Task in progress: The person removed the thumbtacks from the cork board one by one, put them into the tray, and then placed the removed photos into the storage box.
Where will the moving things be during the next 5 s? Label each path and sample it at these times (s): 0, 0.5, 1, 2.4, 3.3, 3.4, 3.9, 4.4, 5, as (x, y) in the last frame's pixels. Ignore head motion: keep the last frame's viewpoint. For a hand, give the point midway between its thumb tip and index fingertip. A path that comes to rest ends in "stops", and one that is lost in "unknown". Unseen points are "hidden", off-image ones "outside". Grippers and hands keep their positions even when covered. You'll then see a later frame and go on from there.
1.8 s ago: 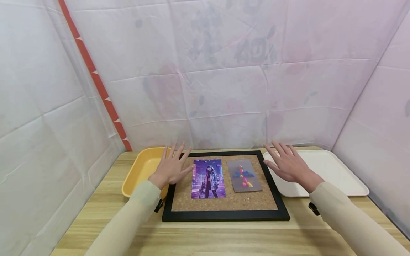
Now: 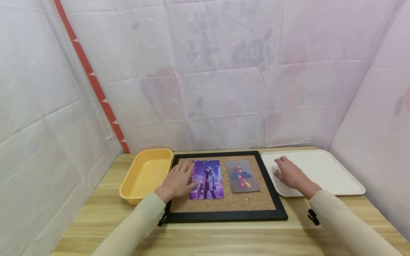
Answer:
left hand: (199, 173) (201, 177) (201, 181) unknown
right hand: (281, 169) (284, 170) (284, 173) stops

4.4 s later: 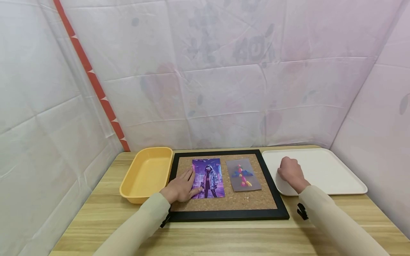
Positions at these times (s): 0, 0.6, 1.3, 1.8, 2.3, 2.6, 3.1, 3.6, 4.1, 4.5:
small metal thumbtack: hidden hidden (279, 172) (279, 171) (272, 168) (266, 166) (257, 163) (246, 160) (236, 158) (233, 157)
right hand: (288, 174) (286, 173) (287, 174) (286, 172) (277, 169) (272, 168) (261, 164) (250, 160) (240, 159) (237, 158)

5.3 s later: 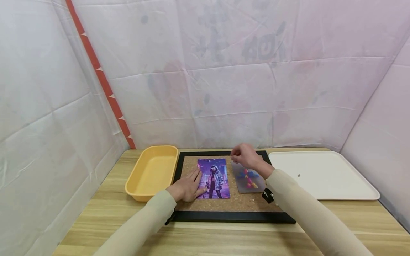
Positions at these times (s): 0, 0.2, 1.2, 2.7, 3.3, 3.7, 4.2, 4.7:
small metal thumbtack: (231, 157) (229, 157) (221, 157) (212, 160) (211, 160) (211, 161) hidden hidden
right hand: (235, 158) (233, 158) (225, 158) (216, 162) stops

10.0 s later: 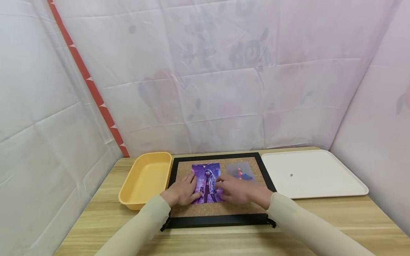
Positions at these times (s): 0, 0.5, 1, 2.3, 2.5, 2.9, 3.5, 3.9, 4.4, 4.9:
small metal thumbtack: (291, 175) (291, 175) (291, 175) (291, 175) (291, 175) (292, 175) (291, 175) (290, 175) (281, 170) (271, 167)
left hand: (203, 187) (206, 188) (219, 188) (237, 183) (238, 182) (239, 182) (239, 185) (239, 186) unknown
right hand: (221, 195) (239, 191) (254, 187) (299, 177) (302, 176) (300, 177) (299, 177) (299, 177) (288, 174) (276, 169)

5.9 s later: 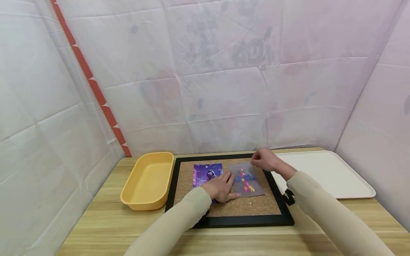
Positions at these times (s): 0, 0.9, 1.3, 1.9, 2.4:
small metal thumbtack: (251, 163) (244, 164) (242, 167) stops
right hand: (256, 164) (250, 166) (248, 168) stops

